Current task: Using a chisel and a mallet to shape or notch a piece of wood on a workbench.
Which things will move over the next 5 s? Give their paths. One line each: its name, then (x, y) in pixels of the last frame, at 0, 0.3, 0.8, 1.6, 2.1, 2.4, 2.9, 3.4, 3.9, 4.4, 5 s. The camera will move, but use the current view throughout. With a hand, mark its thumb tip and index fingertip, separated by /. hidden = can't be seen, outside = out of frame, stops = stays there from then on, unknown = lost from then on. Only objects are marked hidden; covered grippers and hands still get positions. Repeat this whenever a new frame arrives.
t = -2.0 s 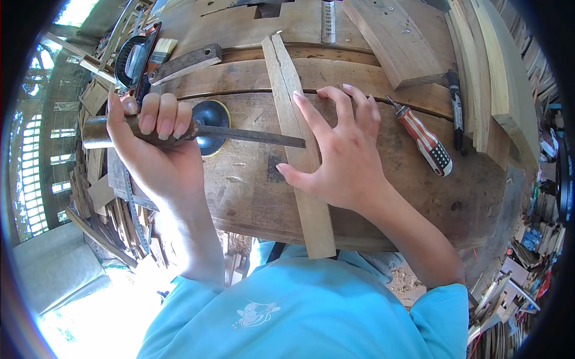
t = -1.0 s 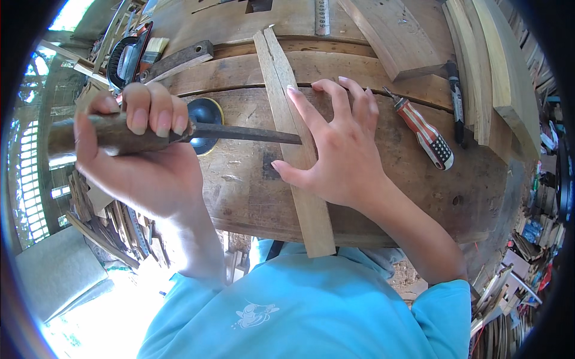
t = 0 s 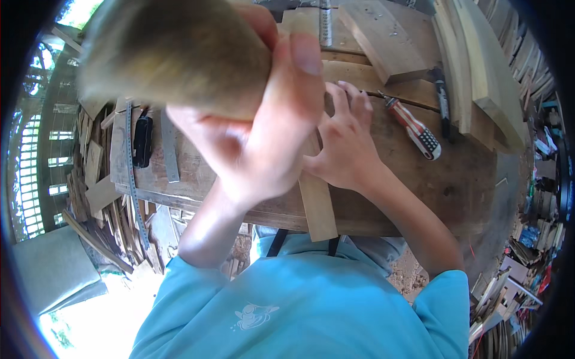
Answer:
wooden-handled chisel: (216, 76) (267, 48) (289, 57) (288, 47) (303, 34) (330, 49) (363, 41) (350, 55) (311, 54) (220, 92) (184, 121)
thick brown wooden block: (383, 40) (383, 40) (377, 30) hidden hidden outside hidden hidden hidden outside (385, 36)
left hand: (305, 36)/(280, 43) (328, 38)/(301, 26) (337, 59)/(324, 47) (329, 40)/(308, 34) (348, 34)/(322, 30) (373, 52)/(349, 40) (384, 59)/(369, 34) (382, 64)/(362, 44) (355, 50)/(342, 29) (254, 57)/(246, 55) (206, 97)/(199, 90)
right hand: (292, 152)/(306, 94) (344, 115)/(354, 56) (367, 55)/(389, 24) unknown

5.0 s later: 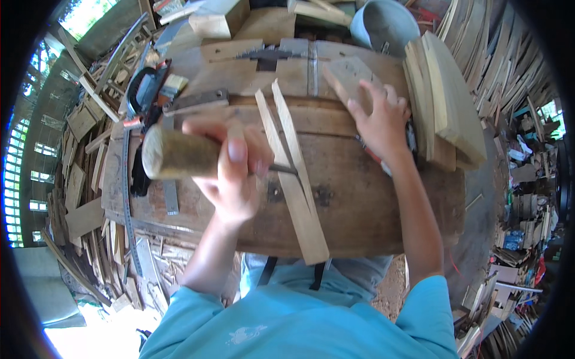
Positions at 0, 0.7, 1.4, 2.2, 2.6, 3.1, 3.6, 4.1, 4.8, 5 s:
wooden-handled chisel: (214, 159) (236, 155) (206, 171) (208, 176) (207, 180) (207, 179) (212, 181) (213, 181) stops
left hand: (235, 142)/(225, 135) (270, 137)/(254, 139) (226, 153)/(219, 152) (183, 162)/(192, 165) (180, 164)/(190, 171) (175, 165)/(185, 173) (172, 167)/(183, 177) (172, 169)/(182, 176) (176, 173)/(184, 179) (176, 175)/(183, 181)
right hand: (351, 105)/(364, 84) (278, 121)/(280, 95) (280, 132)/(278, 108) (281, 131)/(279, 107) (283, 131)/(279, 106) (283, 128)/(281, 103) (283, 127)/(279, 101) (283, 127)/(280, 103) stops

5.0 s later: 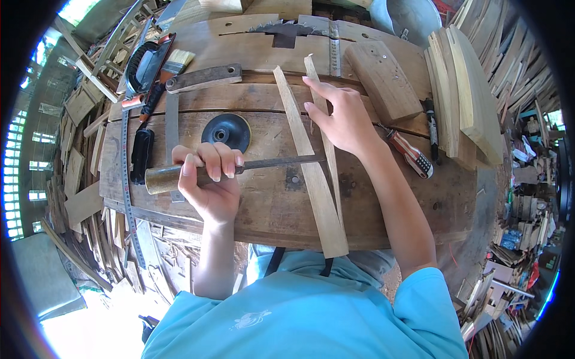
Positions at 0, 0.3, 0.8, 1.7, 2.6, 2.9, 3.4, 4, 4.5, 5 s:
wooden-handled chisel: (233, 168) (236, 168) (238, 168) (241, 170) (282, 128) (312, 87) (261, 126) (242, 133) (237, 148) (235, 159)
cracked pale wood strip: (311, 162) (312, 162) (312, 162) (316, 162) (323, 161) (323, 160) (321, 160) (321, 159) (322, 158) (327, 158)
left hand: (184, 160)/(193, 166) (187, 164)/(197, 168) (190, 166)/(200, 169) (200, 169)/(211, 166) (261, 86)/(256, 95) (322, 42)/(314, 64) (217, 92)/(240, 103) (245, 155)/(241, 115) (227, 156)/(219, 140) (233, 173)/(218, 167)
right hand: (308, 108)/(307, 82) (310, 108)/(308, 82) (311, 104)/(310, 80) (316, 100)/(309, 81) (320, 97)/(311, 81) (321, 94)/(314, 76) (321, 90)/(313, 76) (313, 92)/(314, 67) (314, 94)/(319, 68) (318, 88)/(328, 57)

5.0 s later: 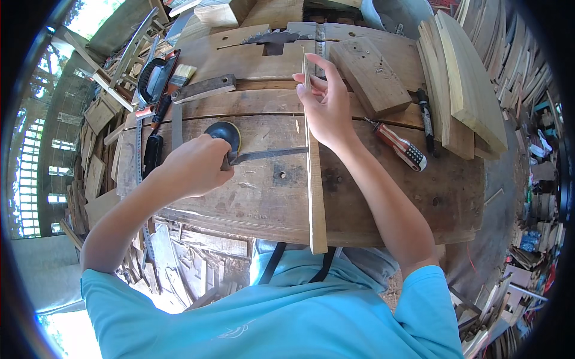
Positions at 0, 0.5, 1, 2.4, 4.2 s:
wooden-handled chisel: (229, 159) (236, 178) (244, 181) (272, 198) (269, 157)
cracked pale wood strip: (314, 154) (313, 153) (316, 154) (336, 146) (328, 49)
left hand: (227, 171)/(214, 166) (243, 196)/(225, 197) (237, 194)/(229, 183) (277, 217)/(261, 203) (273, 196)/(281, 165)
right hand: (300, 88)/(307, 58) (303, 88)/(308, 57) (306, 89)/(310, 59) (315, 75)/(320, 55) outside

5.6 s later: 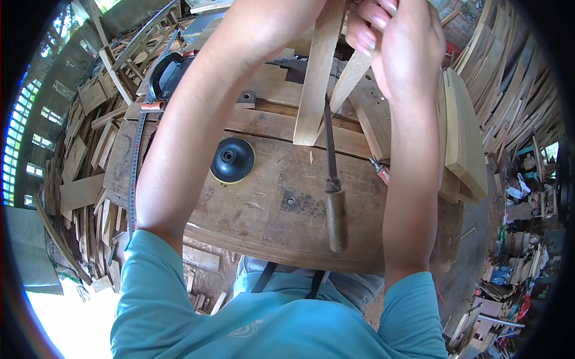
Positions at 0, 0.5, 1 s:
cracked pale wood strip: (317, 67) (315, 67) (265, 73)
right hand: outside/(398, 13) outside/(411, 18) (462, 16)/(447, 41)

